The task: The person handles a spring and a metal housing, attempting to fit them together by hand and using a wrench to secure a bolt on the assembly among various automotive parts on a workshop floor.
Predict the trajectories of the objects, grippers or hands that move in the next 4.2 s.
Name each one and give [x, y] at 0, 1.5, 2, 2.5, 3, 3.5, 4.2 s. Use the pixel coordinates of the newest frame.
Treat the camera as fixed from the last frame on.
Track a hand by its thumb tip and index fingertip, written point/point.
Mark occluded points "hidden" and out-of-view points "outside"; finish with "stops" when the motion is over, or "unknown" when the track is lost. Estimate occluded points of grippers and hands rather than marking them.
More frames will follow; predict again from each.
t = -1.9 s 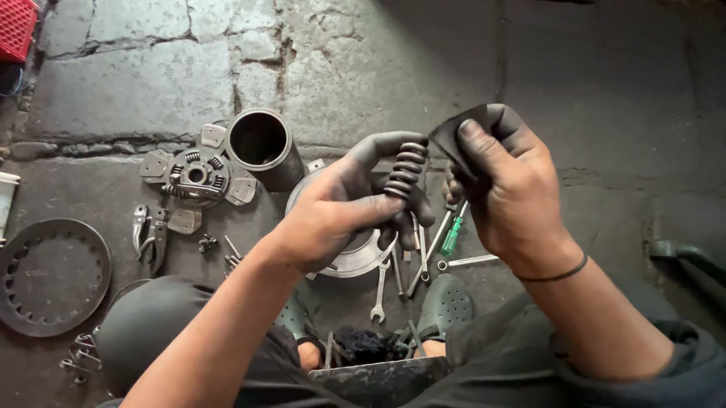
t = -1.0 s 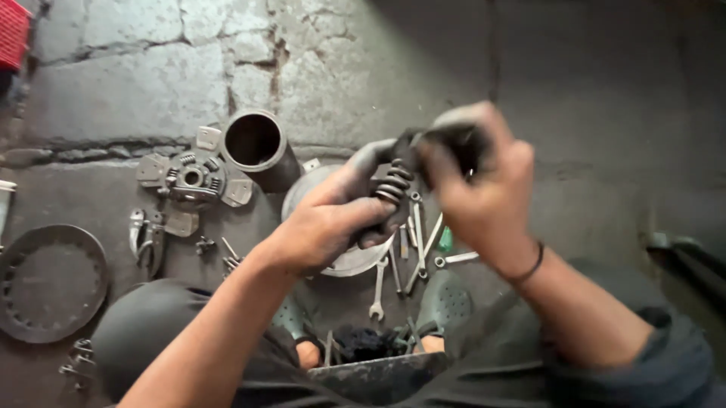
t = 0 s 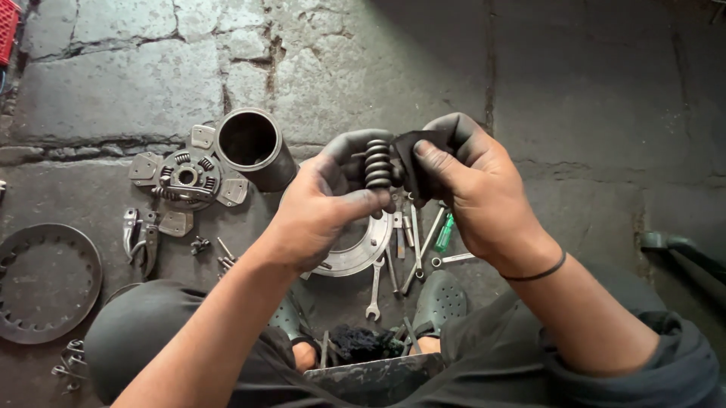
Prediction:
steel coil spring: [378, 165] [396, 195] [391, 186] [387, 172] [397, 176] [389, 175] [391, 168]
dark folded sandpaper: [420, 161] [435, 172] [432, 166] [413, 195] [420, 199] [422, 190] [466, 127]
left hand: [386, 195]/[390, 139] [392, 222]/[403, 159] [385, 210]/[398, 153] [377, 193]/[403, 145] [377, 199]/[414, 157] [372, 194]/[409, 162] [367, 190]/[404, 142]
right hand: [427, 144]/[422, 143] [404, 177]/[412, 167] [408, 168]/[417, 150] [403, 180]/[407, 165] [400, 183]/[414, 167] [406, 183]/[413, 166] [470, 110]/[475, 103]

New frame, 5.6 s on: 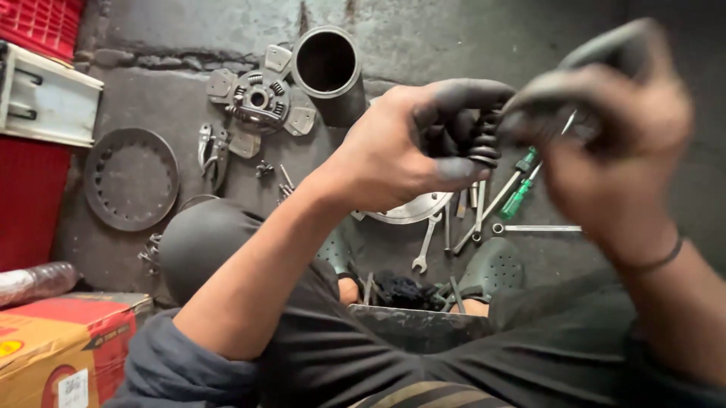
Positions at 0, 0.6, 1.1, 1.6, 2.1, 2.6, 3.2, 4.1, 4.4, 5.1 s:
steel coil spring: [488, 136] [480, 151] [486, 154] [491, 150] [498, 145] [501, 137] [494, 126] [503, 128] hidden hidden
dark folded sandpaper: [539, 125] [517, 129] [518, 129] [494, 181] [560, 87] [541, 108] [536, 109] [542, 101] [515, 132] [522, 128]
left hand: [478, 173]/[509, 97] [470, 181]/[491, 108] [479, 190]/[502, 118] [490, 179]/[515, 115] [486, 192]/[516, 112] [490, 169]/[521, 91] [485, 157]/[484, 41] [496, 153]/outside [474, 150]/outside [489, 166]/[500, 27]
right hand: [505, 126]/[519, 111] [495, 133]/[492, 111] [506, 113]/[517, 95] [478, 178]/[490, 160] [574, 54]/[576, 52] [524, 107]/[536, 104] [505, 110]/[516, 93] [525, 107]/[526, 85] [500, 138]/[507, 115] [516, 122]/[520, 95]

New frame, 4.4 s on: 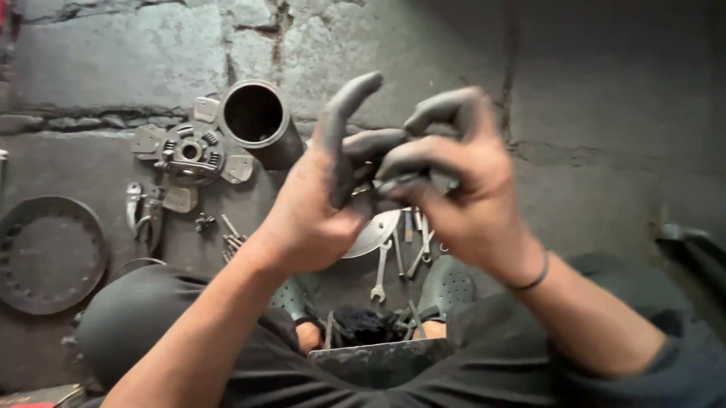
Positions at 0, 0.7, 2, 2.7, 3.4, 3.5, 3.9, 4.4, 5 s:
steel coil spring: hidden hidden [402, 172] [374, 139] [380, 146] [378, 149] [384, 139] [390, 157] [399, 180]
dark folded sandpaper: [408, 184] [415, 178] [454, 148] [476, 135] [436, 141] [442, 142] [391, 153] [385, 174] [434, 129]
left hand: [379, 202]/[370, 76] [394, 215]/[378, 97] [394, 205]/[403, 135] [378, 168]/[373, 101] [390, 174]/[374, 118] [391, 177]/[376, 133] [384, 173]/[390, 116] [379, 193]/[396, 127] [396, 216]/[403, 153]
right hand: [398, 189]/[397, 172] [410, 173]/[405, 153] [474, 94]/[431, 114] [464, 128]/[448, 125] [447, 136]/[454, 129] [446, 133]/[453, 119] [407, 194]/[391, 157] [404, 192]/[386, 169] [466, 124]/[450, 110]

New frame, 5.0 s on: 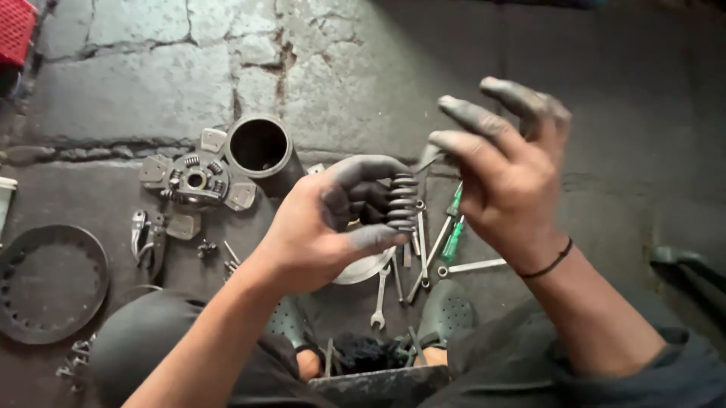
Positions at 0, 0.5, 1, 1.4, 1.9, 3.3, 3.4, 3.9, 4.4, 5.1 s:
steel coil spring: [402, 203] [392, 192] [381, 195] [390, 201] [401, 207] hidden hidden hidden hidden hidden
dark folded sandpaper: [433, 156] [445, 163] [411, 193] [399, 198] [410, 194] [398, 213] [401, 215] [395, 218] [388, 227] [401, 223]
left hand: [399, 236]/[405, 178] [396, 224]/[389, 171] [407, 211]/[377, 186] [365, 168]/[387, 220] [381, 175]/[392, 219] [368, 178]/[365, 213] [370, 178]/[372, 227] [367, 187]/[372, 226] [369, 197]/[368, 238] [382, 186]/[373, 201]
right hand: [462, 151]/[447, 139] [449, 156]/[454, 144] [404, 199]/[414, 172] [386, 204]/[410, 179] [421, 172]/[416, 175] [398, 208]/[396, 192] [391, 224]/[401, 194] [384, 230]/[397, 197] [380, 238]/[390, 216] [396, 189]/[391, 214]

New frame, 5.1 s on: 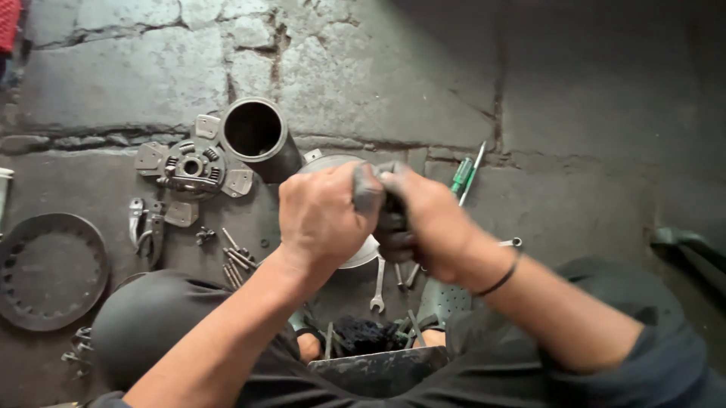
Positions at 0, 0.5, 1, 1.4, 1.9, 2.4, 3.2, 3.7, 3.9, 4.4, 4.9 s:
steel coil spring: hidden [384, 190] [382, 184] [374, 176] [368, 156] [325, 135] [257, 153] [214, 164] [197, 169] [177, 228] [178, 217]
dark folded sandpaper: [392, 204] [409, 183] [397, 176] [406, 178] [394, 170] hidden hidden hidden hidden hidden hidden
metal clutch release lever: hidden hidden hidden hidden [317, 253] [317, 253] [317, 228] [317, 212] [268, 190] [194, 216] [131, 219]
small metal nut: hidden hidden hidden hidden hidden [381, 232] hidden hidden hidden [231, 229] hidden
left hand: [371, 166]/[363, 183] [369, 156]/[358, 186] [373, 154]/[358, 182] [353, 140]/[349, 185] [352, 130]/[349, 168] [311, 125]/[311, 128] [301, 134]/[321, 122] [301, 133]/[302, 150] [234, 136]/[209, 140] [176, 186]/[185, 189] [101, 173]/[133, 182]
right hand: [386, 170]/[381, 196] [421, 151]/[386, 169] [393, 187]/[386, 166] [420, 149]/[387, 159] [406, 153]/[383, 151] [389, 238]/[388, 230] [330, 260]/[330, 253] [331, 217]/[329, 223] [312, 208]/[297, 197] [229, 230]/[222, 227] [239, 248]/[252, 237]

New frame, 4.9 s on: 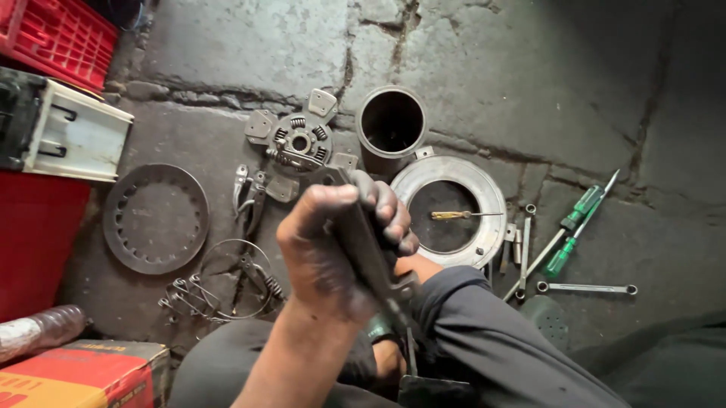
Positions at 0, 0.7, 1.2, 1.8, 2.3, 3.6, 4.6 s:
steel coil spring: [371, 231] [396, 220] hidden hidden hidden hidden hidden
dark folded sandpaper: hidden hidden [589, 209] [704, 214] [680, 187] [714, 158] [724, 148]
metal clutch release lever: [365, 244] [379, 237] [503, 240] [600, 239] [605, 225] [619, 234] [614, 233]
small metal nut: hidden hidden [547, 216] hidden hidden [650, 199] [663, 179]
left hand: [342, 187]/[366, 199] [392, 177]/[399, 199] [551, 196]/[536, 199] [641, 196]/[628, 195] [636, 176]/[636, 189] [641, 197]/[652, 191] [659, 178]/[640, 180]
right hand: [347, 238]/[359, 229] [377, 224]/[378, 208] [555, 218]/[556, 215] [693, 216]/[678, 202] [668, 182]/[665, 176] [701, 144]/[684, 165] [721, 154]/[709, 148]

